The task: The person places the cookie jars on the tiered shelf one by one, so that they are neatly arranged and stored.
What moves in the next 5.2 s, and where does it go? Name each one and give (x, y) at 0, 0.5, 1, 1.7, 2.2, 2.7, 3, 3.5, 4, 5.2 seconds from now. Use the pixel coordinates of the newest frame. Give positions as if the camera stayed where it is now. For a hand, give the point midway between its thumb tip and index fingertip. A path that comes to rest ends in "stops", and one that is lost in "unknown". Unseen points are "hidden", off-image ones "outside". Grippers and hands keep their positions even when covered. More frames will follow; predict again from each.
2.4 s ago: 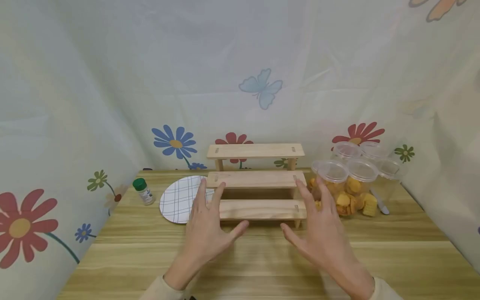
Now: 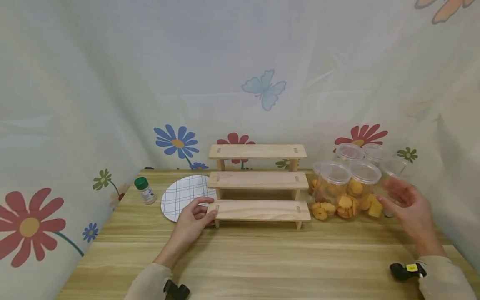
tall clear jar with square yellow crackers: (383, 187) (410, 174) (420, 140) (346, 119) (287, 118) (251, 117) (239, 120) (229, 123) stops
right hand: (374, 186) (399, 171) (406, 138) (334, 118) (280, 116) (246, 118) (233, 120) (225, 125) (233, 126) (307, 137)

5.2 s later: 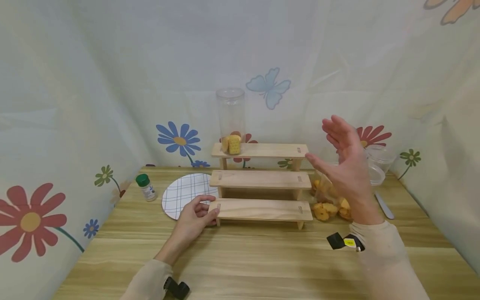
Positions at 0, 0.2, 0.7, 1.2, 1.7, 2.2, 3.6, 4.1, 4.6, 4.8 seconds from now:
tall clear jar with small round biscuits: (359, 193) (359, 193) (359, 193) (359, 193) (359, 192) (358, 192) (363, 188) (378, 177) (384, 149) (380, 137)
right hand: (311, 137) (330, 143) (366, 158) (369, 173) (355, 187) (349, 194) (353, 192) (367, 181) (370, 154) (367, 141)

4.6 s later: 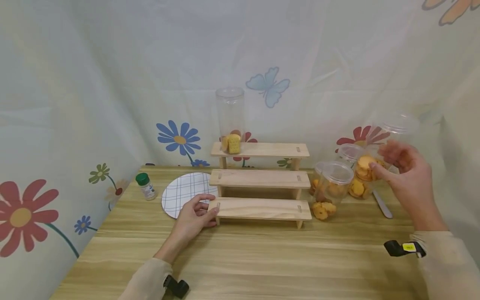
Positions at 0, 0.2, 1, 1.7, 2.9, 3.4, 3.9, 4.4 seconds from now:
tall clear jar with small round biscuits: (383, 149) (379, 137) (313, 112) (273, 118) (269, 121) stops
right hand: (369, 154) (366, 141) (302, 115) (269, 122) (289, 121) (323, 131) (342, 163) (334, 185)

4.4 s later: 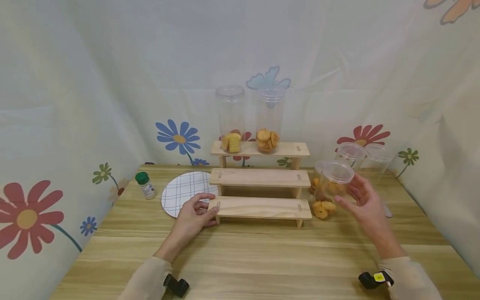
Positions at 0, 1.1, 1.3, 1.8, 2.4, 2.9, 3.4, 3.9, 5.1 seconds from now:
tall clear jar with golden and brown cookies: (331, 190) (331, 190) (331, 191) (331, 191) (335, 186) (343, 172) (334, 141) (308, 122) (299, 121)
right hand: (334, 184) (323, 195) (322, 196) (322, 198) (326, 192) (331, 183) (323, 149) (300, 130) (297, 132)

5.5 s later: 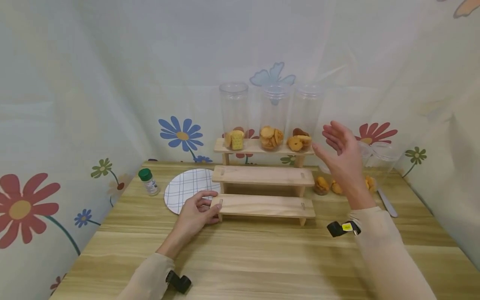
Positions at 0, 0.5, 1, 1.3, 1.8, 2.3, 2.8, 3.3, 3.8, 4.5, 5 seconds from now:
medium clear jar with yellow-orange cookies: (376, 170) (376, 170) (376, 170) (376, 170) (376, 170) (376, 170) (374, 171) (374, 170) (391, 159) (394, 141) (346, 141)
right hand: (315, 133) (342, 142) (364, 145) (379, 145) (387, 155) (380, 164) (371, 169) (369, 169) (384, 158) (382, 144) (336, 144)

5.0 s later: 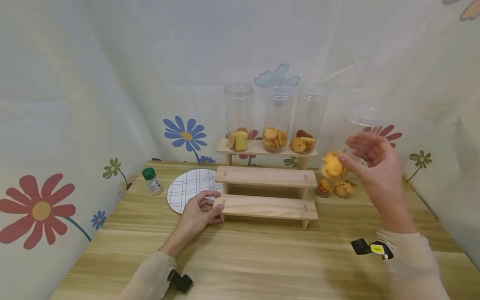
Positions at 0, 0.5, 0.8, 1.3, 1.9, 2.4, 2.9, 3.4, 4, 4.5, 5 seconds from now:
medium clear jar with yellow-orange cookies: (349, 143) (295, 140) (268, 143) (240, 151) stops
right hand: (340, 146) (289, 142) (262, 144) (237, 151) (233, 154) (239, 157) (267, 157) (313, 154) (361, 147) (360, 160) (350, 169)

